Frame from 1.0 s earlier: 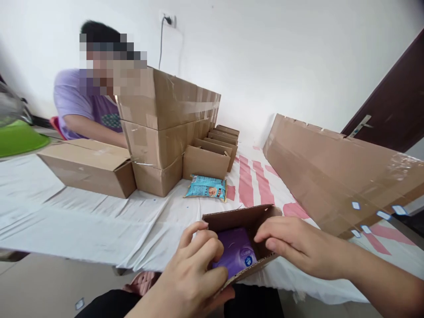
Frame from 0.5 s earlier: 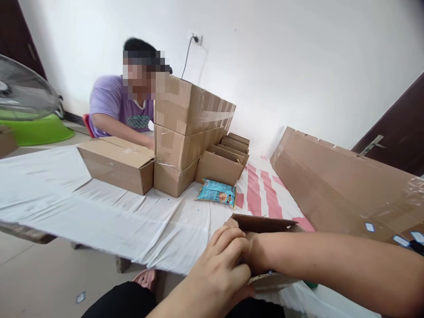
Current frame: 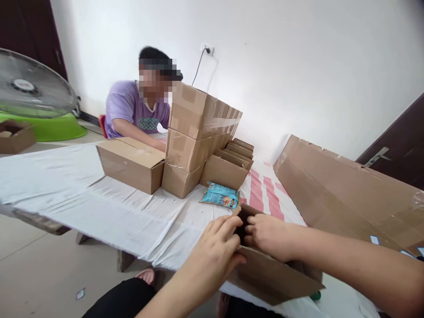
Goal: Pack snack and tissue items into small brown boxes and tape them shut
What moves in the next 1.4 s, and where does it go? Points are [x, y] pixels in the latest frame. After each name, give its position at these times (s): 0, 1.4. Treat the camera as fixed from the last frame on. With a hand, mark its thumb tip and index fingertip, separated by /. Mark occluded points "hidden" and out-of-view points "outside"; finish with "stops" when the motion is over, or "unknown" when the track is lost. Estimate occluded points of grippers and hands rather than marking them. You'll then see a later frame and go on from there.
small open brown cardboard box: [275, 261] [218, 219]
left hand: [240, 254]/[238, 252] [228, 216]/[215, 187]
right hand: [260, 251]/[251, 247] [265, 197]/[257, 182]

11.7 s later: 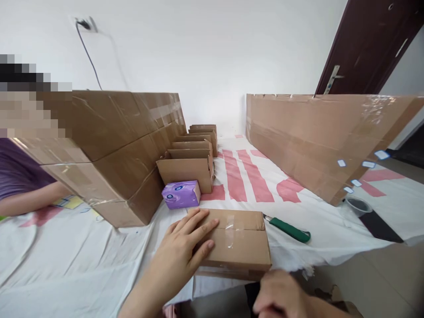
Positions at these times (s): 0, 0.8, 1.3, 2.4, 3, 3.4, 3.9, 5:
small taped brown cardboard box: [231, 242] [224, 246] [224, 245] [223, 246] [221, 242] [219, 241] [222, 244] [222, 250]
green utility knife: [288, 229] [231, 204] [252, 221] hidden [281, 225] [292, 224] [292, 224] hidden
left hand: [209, 240]/[218, 221] [186, 234]/[193, 208] [185, 235]/[193, 210] [186, 232]/[196, 212] [187, 231]/[197, 215] [185, 233]/[195, 222] [174, 252]/[184, 238] [168, 272]/[180, 259]
right hand: outside [240, 204]/[229, 198] [261, 222]/[244, 218] [229, 218]/[230, 223] [285, 236]/[290, 241] [307, 277]/[299, 256] [280, 218]/[274, 214] [248, 231]/[239, 230]

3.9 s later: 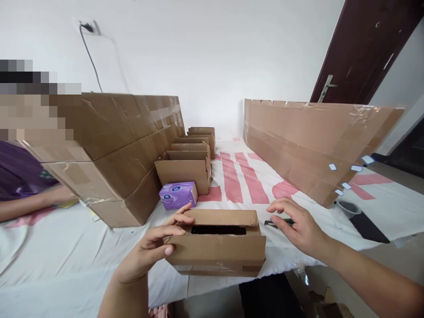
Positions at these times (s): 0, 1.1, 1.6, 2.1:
left hand: [171, 249]/[181, 235] [165, 267]/[177, 254] [165, 266]/[179, 252] [151, 239]/[174, 222]
right hand: [273, 217]/[268, 213] [243, 230]/[235, 229] [243, 230]/[235, 228] [239, 219]/[238, 213]

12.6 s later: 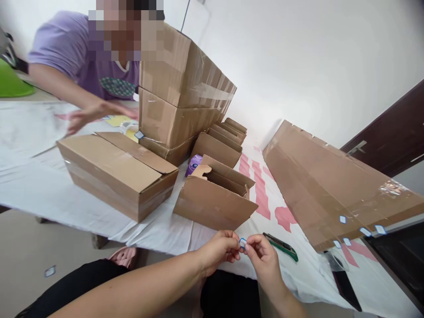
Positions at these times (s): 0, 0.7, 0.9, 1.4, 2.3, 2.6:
left hand: [240, 247]/[237, 244] [239, 244]/[237, 242] [238, 242]/[236, 241] [238, 247]/[245, 250] [239, 246]/[242, 249] [237, 243]/[239, 244]

